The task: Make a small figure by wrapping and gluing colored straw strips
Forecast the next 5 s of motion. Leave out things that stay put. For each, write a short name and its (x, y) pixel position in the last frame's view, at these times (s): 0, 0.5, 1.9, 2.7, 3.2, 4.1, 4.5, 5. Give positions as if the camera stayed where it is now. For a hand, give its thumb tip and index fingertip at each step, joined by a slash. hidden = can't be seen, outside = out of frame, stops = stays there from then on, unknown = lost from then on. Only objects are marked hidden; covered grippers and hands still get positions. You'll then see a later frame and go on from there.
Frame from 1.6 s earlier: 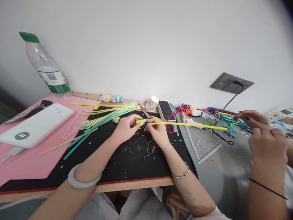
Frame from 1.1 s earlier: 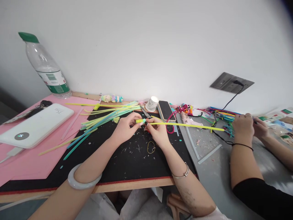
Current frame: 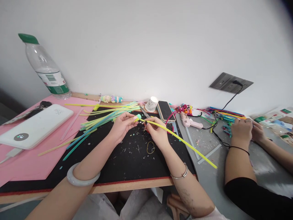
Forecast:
small pipe-cleaner figure with attached yellow strip: (137, 118) (130, 114) (130, 115) (133, 121) stops
pink hot glue gun: (189, 122) (189, 122) (193, 117) (160, 117) (153, 123) stops
left hand: (137, 118)/(133, 118) (130, 114)/(127, 114) (129, 114)/(127, 114) (132, 119)/(131, 118) (132, 119)/(131, 119) stops
right hand: (148, 123)/(146, 122) (146, 125)/(147, 128) (193, 123)/(194, 118) (159, 124)/(155, 119) (152, 129)/(148, 122) stops

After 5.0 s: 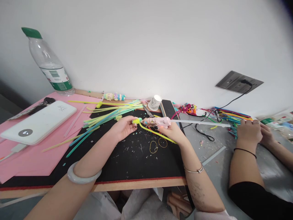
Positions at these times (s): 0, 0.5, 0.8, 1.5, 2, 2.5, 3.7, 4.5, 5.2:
small pipe-cleaner figure with attached yellow strip: (136, 122) (137, 122) (138, 123) (140, 124) (141, 123) (140, 122) (136, 115) (135, 117) (140, 122)
pink hot glue gun: (159, 122) (159, 122) (159, 121) (161, 120) (161, 121) (177, 114) (196, 130) stops
left hand: (136, 119)/(136, 119) (137, 119)/(136, 120) (139, 120)/(136, 121) (142, 121)/(137, 122) (143, 123)/(139, 122) (142, 121)/(138, 121) (135, 113)/(134, 113) (136, 115)/(133, 115) (142, 122)/(139, 121)
right hand: (157, 128)/(153, 121) (158, 127)/(154, 123) (158, 127)/(155, 123) (159, 126)/(156, 124) (159, 126)/(157, 124) (175, 120)/(173, 119) (157, 140)/(152, 131) (150, 110)/(150, 113) (155, 110)/(156, 114)

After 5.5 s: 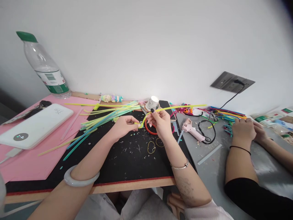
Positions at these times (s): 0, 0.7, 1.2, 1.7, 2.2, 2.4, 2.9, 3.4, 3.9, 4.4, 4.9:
small pipe-cleaner figure with attached yellow strip: (140, 126) (143, 127) (143, 126) (136, 117) (133, 114) (133, 114) (135, 114) (133, 114) (133, 114) (135, 116) (136, 120)
pink hot glue gun: (191, 129) (191, 129) (191, 129) (191, 129) (191, 129) (191, 129) (191, 129) (191, 129) (189, 127) (186, 113) (156, 120)
left hand: (141, 126)/(139, 125) (143, 129)/(142, 126) (143, 128)/(143, 126) (136, 117)/(135, 116) (130, 113)/(130, 112) (130, 113)/(130, 112) (134, 114)/(132, 113) (133, 114)/(130, 113) (133, 114)/(131, 113) (135, 116)/(133, 115) (137, 118)/(135, 118)
right hand: (153, 110)/(154, 115) (151, 111)/(151, 115) (148, 115)/(148, 119) (147, 115)/(150, 106) (141, 123)/(139, 120) (142, 121)/(141, 124) (143, 120)/(141, 124) (179, 117)/(176, 111) (191, 134)/(194, 128) (180, 120)/(179, 116) (156, 126)/(153, 124)

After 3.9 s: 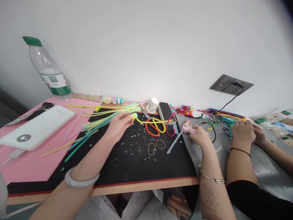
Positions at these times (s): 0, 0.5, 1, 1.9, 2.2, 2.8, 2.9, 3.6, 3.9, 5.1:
small pipe-cleaner figure with attached yellow strip: (134, 116) (135, 118) (137, 122) (137, 121) (137, 121) (137, 123) (137, 123) (138, 123) (138, 123) (134, 117)
pink hot glue gun: (189, 129) (185, 115) (156, 122) (156, 123) (156, 123) (157, 122) (157, 122) (169, 116) (185, 117) (188, 129)
left hand: (134, 115)/(131, 115) (135, 117)/(134, 117) (138, 120)/(136, 119) (137, 119)/(135, 118) (137, 119)/(135, 118) (139, 120)/(137, 120) (139, 121)/(137, 120) (140, 122)/(137, 121) (140, 122)/(137, 121) (134, 116)/(132, 115)
right hand: (191, 136)/(193, 129) (180, 122)/(179, 118) (156, 128)/(153, 125) (155, 129)/(152, 125) (156, 129)/(152, 124) (156, 128)/(154, 126) (156, 128)/(153, 126) (167, 122)/(165, 118) (185, 123)/(187, 121) (150, 124)/(150, 128)

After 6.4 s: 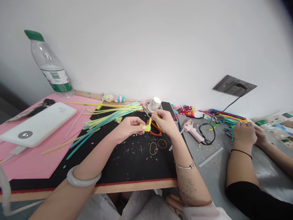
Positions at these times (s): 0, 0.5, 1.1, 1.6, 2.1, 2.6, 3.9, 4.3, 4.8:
small pipe-cleaner figure with attached yellow strip: (146, 128) (146, 123) (142, 118) (142, 118) (136, 114) (144, 123) (142, 118) (138, 115) (141, 122)
left hand: (147, 128)/(145, 126) (144, 123)/(142, 122) (141, 118)/(139, 118) (141, 118)/(138, 117) (138, 114)/(134, 114) (145, 125)/(141, 123) (141, 118)/(139, 117) (139, 115)/(135, 115) (143, 123)/(140, 122)
right hand: (152, 115)/(157, 120) (150, 117)/(153, 122) (147, 119)/(147, 124) (146, 120)/(146, 125) (150, 120)/(150, 123) (153, 118)/(150, 120) (146, 119)/(145, 123) (145, 123)/(142, 125) (151, 121)/(151, 126)

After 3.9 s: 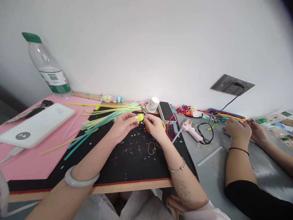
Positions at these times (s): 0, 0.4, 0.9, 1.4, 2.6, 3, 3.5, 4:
small pipe-cleaner figure with attached yellow strip: (140, 118) (135, 115) (139, 122) (144, 130) (138, 115) (137, 116) (141, 123) (141, 124)
left hand: (138, 118)/(136, 117) (136, 115)/(133, 115) (141, 123)/(137, 122) (144, 131)/(143, 128) (136, 115)/(135, 113) (138, 116)/(135, 114) (142, 123)/(142, 121) (144, 128)/(142, 123)
right hand: (144, 119)/(142, 123) (143, 122)/(140, 125) (149, 120)/(149, 126) (149, 119)/(152, 123) (143, 122)/(139, 124) (143, 122)/(143, 126) (146, 119)/(149, 126) (145, 120)/(148, 127)

